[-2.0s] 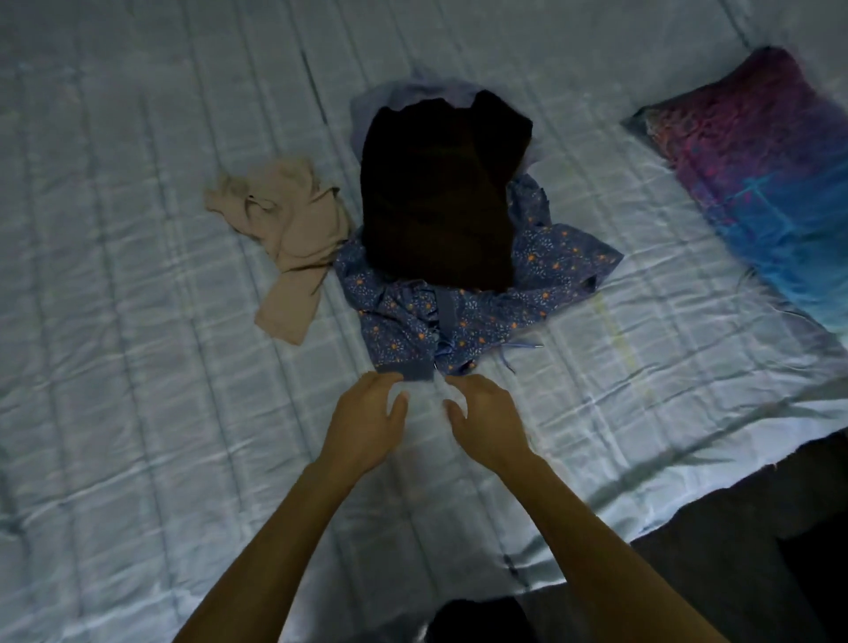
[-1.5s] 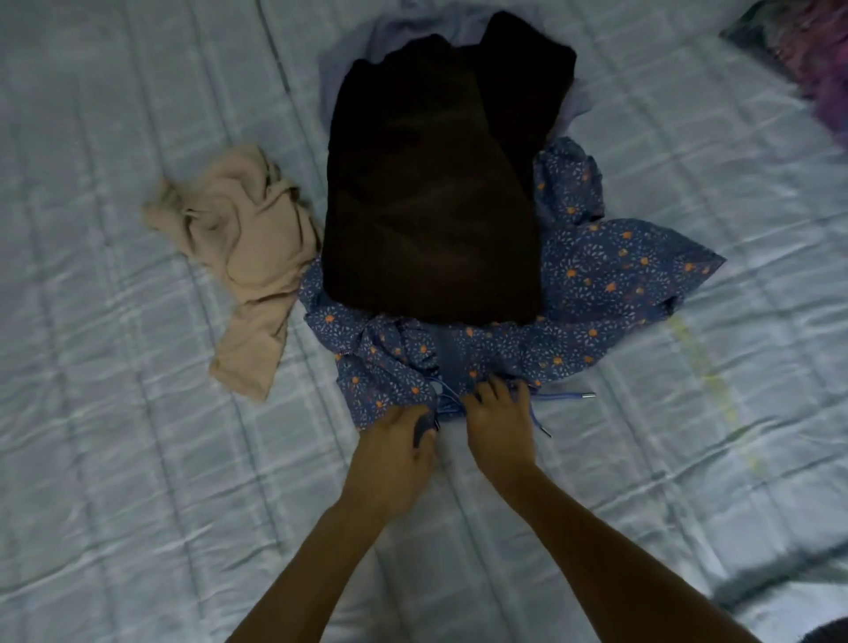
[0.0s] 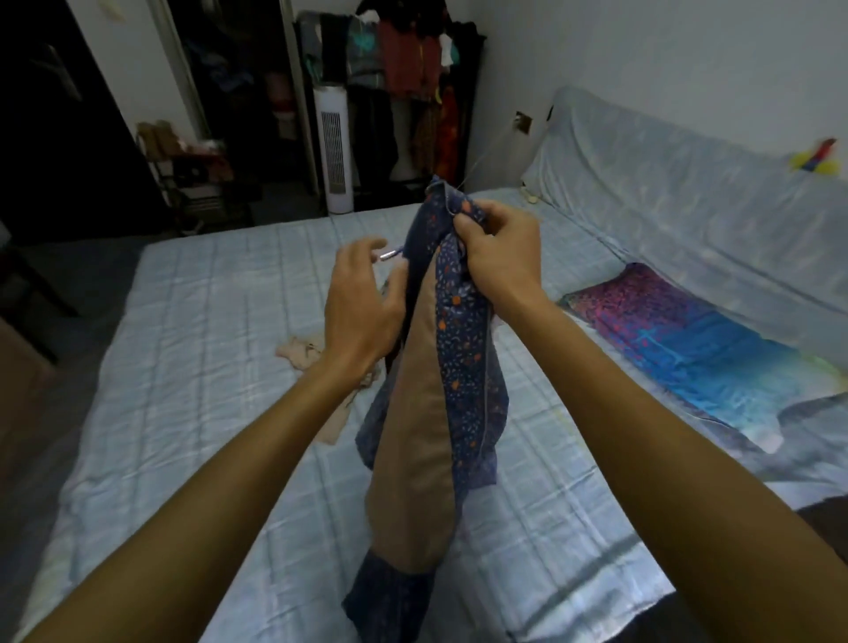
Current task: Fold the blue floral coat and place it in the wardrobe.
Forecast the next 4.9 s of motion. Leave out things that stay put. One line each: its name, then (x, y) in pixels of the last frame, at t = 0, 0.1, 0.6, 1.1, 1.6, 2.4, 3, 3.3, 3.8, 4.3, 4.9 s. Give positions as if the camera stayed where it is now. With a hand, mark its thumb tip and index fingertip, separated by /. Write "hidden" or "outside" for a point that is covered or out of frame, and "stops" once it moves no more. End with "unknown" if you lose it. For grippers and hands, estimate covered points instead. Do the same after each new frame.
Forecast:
blue floral coat: (437, 391) (433, 383) (419, 371) (363, 378) (334, 331) (378, 362) (315, 385) (307, 359) (351, 336) (366, 350) (387, 458)
left hand: (404, 261)/(389, 249) (427, 307)/(400, 290) (374, 240)/(383, 251) (299, 208)/(316, 228) (126, 207)/(149, 211) (279, 206)/(313, 188) (337, 180)/(327, 160) (287, 159)/(305, 164) (220, 269)/(212, 247) (174, 207)/(193, 213) (226, 219)/(229, 263)
right hand: (460, 217)/(450, 216) (445, 201)/(437, 199) (427, 246)/(420, 233) (344, 366)/(337, 360) (397, 264)/(405, 261) (383, 271)/(397, 270) (313, 131)/(278, 168) (334, 197)/(337, 191) (401, 181)/(378, 155) (476, 183)/(445, 153) (512, 206)/(476, 189)

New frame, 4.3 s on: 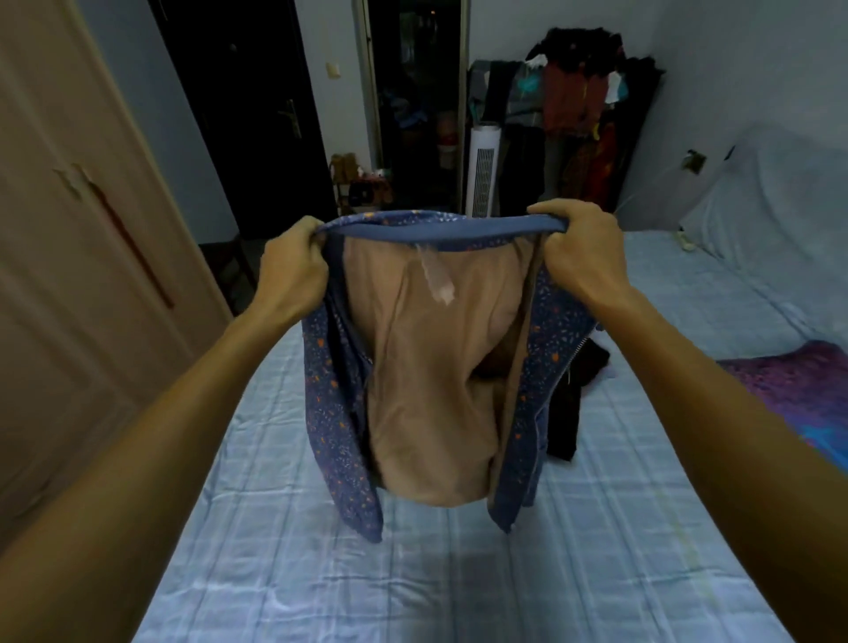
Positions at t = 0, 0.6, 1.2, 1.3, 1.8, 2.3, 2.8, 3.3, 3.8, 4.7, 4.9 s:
blue floral coat: (435, 365) (423, 467) (443, 443) (441, 450) (433, 470) (423, 452) (426, 453) (426, 462) (423, 476) (432, 504) (430, 501)
left hand: (314, 233)/(327, 237) (342, 245)/(339, 276) (412, 352)/(408, 354) (407, 399)/(399, 399) (389, 500)/(386, 472) (396, 471)/(391, 459) (386, 561)/(392, 518) (364, 585)/(368, 542) (351, 611)/(358, 588) (421, 615)/(432, 579) (425, 595)/(428, 573)
right hand: (555, 234)/(531, 205) (581, 259)/(552, 240) (464, 370)/(462, 369) (474, 408)/(474, 409) (498, 471)/(516, 455) (460, 447)/(474, 436) (501, 530)/(499, 511) (499, 573)/(541, 567) (514, 575)/(520, 571) outside/(516, 604) outside/(522, 615)

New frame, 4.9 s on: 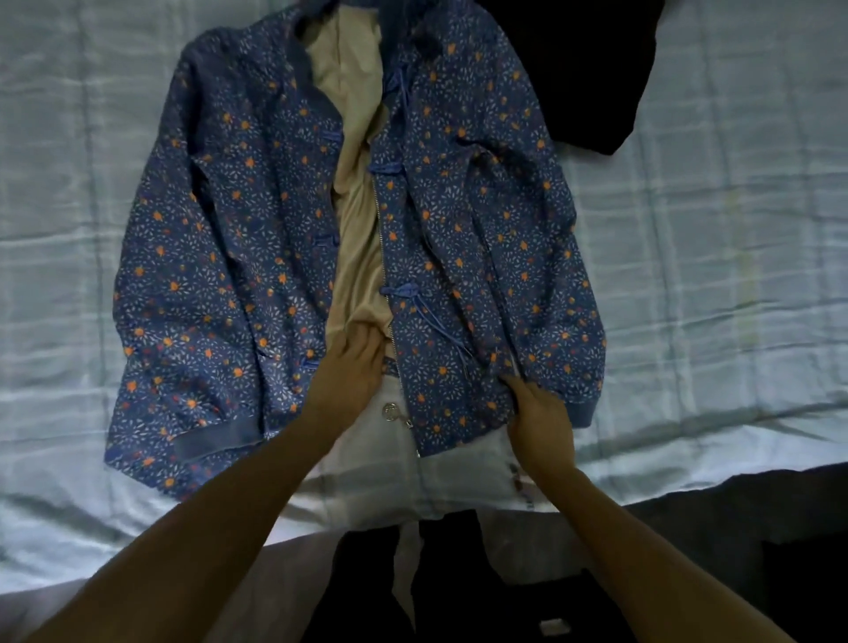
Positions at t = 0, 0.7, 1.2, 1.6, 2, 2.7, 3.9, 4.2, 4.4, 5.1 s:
blue floral coat: (364, 239) (366, 267) (364, 269) (369, 260) (364, 217) (352, 161) (352, 195) (357, 203) (355, 203) (378, 226)
left hand: (367, 370)/(370, 340) (417, 444)/(414, 436) (323, 388)/(306, 365) (310, 190)/(304, 185) (278, 70)/(259, 21) outside (155, 123)/(141, 118) (133, 202)/(120, 213) (68, 164)/(67, 183) (311, 306)/(251, 254)
right hand: (521, 419)/(506, 380) (571, 451)/(579, 394) (472, 394)/(488, 375) (432, 200)/(433, 194) (399, 56)/outside outside (298, 167)/(281, 110) (271, 276)/(249, 237) (319, 374)/(291, 341) (543, 319)/(592, 295)

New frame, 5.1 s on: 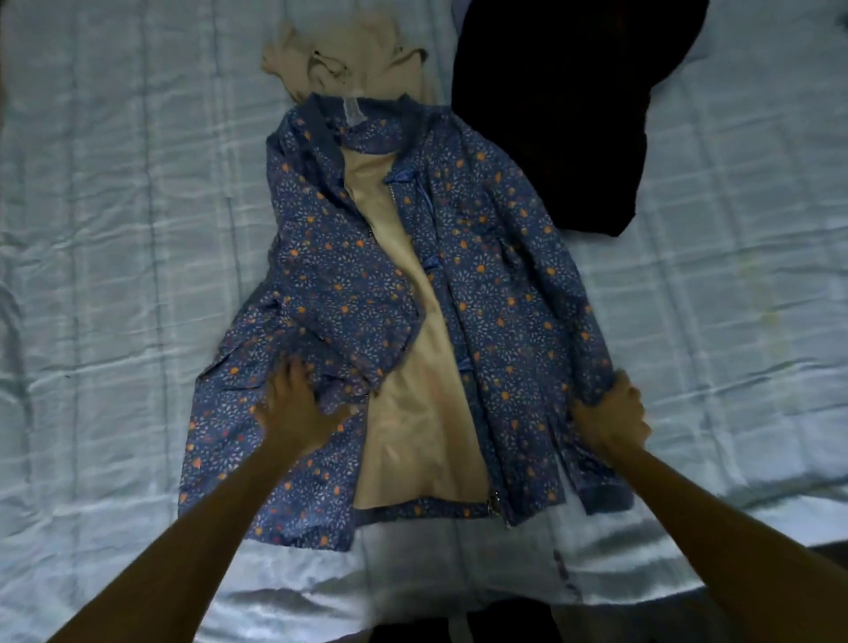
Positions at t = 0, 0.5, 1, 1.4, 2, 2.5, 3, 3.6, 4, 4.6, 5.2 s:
blue floral coat: (404, 325) (402, 334) (372, 353) (377, 334) (360, 337) (279, 373) (288, 360) (289, 357) (269, 359) (283, 351) (262, 432)
left hand: (349, 405)/(294, 361) (440, 450)/(404, 458) (387, 483)/(378, 477) (313, 435)/(304, 431) (327, 395)/(312, 385) (171, 453)/(182, 461) (229, 451)/(233, 438) (262, 467)/(262, 475) (206, 477)/(196, 468) (270, 528)/(264, 472) (210, 552)/(204, 533)
right hand: (569, 400)/(617, 372) (591, 417)/(604, 426) (417, 413)/(426, 414) (502, 393)/(513, 375) (503, 398)/(503, 370) (272, 483)/(284, 465) (329, 452)/(352, 453) (343, 466)/(380, 454) (314, 484)/(349, 443) (337, 481)/(331, 459) (317, 528)/(338, 517)

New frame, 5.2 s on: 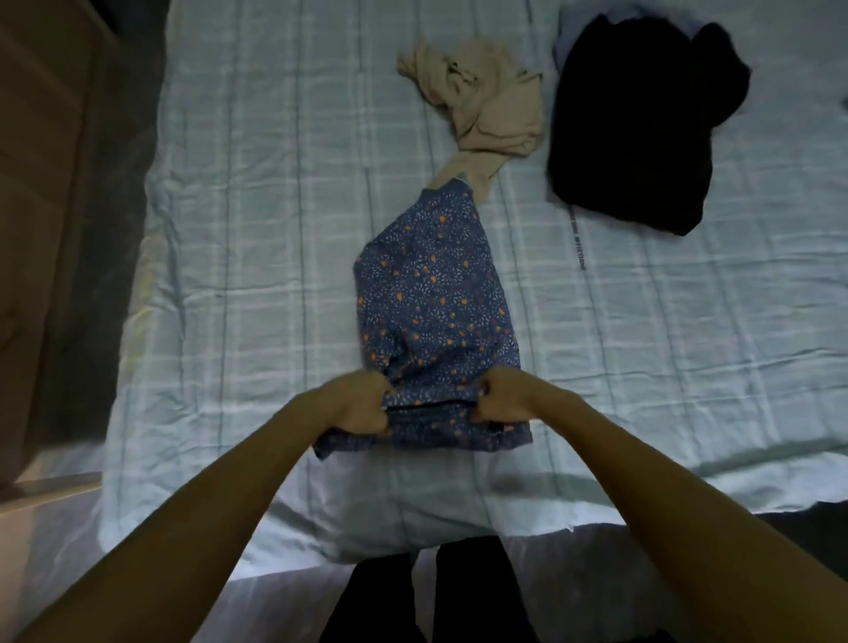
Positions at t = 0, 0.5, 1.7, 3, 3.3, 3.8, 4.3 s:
blue floral coat: (431, 338) (431, 322) (441, 299) (403, 175) (126, 51) hidden hidden
left hand: (385, 429)/(376, 416) (410, 448)/(411, 369) (436, 354)/(416, 294) (346, 276)/(375, 202) (107, 273)/(85, 90) unknown
right hand: (474, 417)/(485, 414) (444, 403)/(440, 383) (450, 345)/(449, 276) (443, 231)/(416, 181) (273, 168)/(178, 72) unknown

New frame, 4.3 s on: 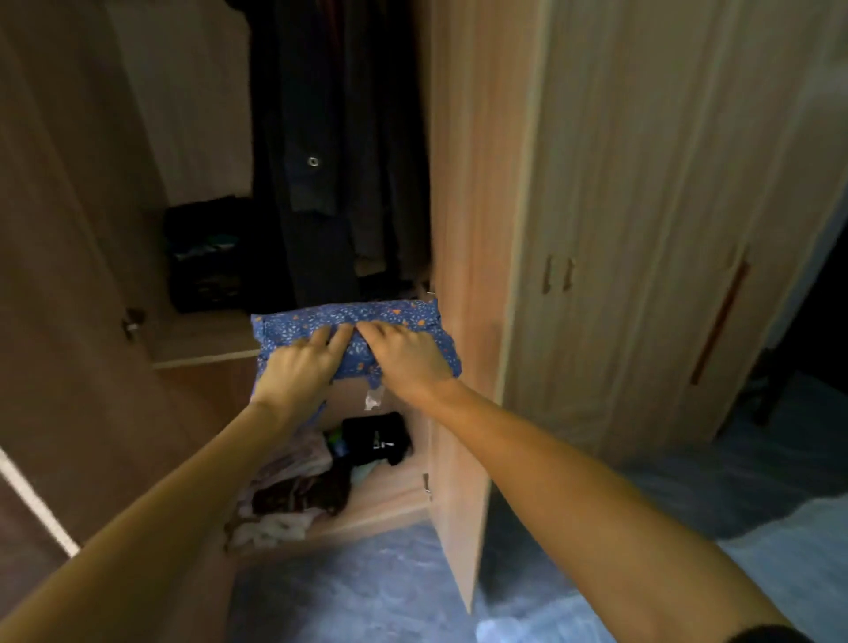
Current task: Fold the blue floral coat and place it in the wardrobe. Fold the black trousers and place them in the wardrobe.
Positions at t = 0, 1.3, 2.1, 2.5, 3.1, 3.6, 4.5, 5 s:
blue floral coat: (355, 342) (217, 328) (208, 322) (208, 322) hidden hidden hidden hidden
left hand: (306, 395)/(333, 339) (205, 364)/(201, 351) (211, 328)/(206, 322) (250, 387)/(255, 389) (619, 568)/(615, 558) outside outside outside
right hand: (379, 361)/(362, 321) (240, 352)/(231, 335) (234, 319)/(235, 310) (290, 389)/(294, 381) (682, 615)/(674, 596) outside unknown

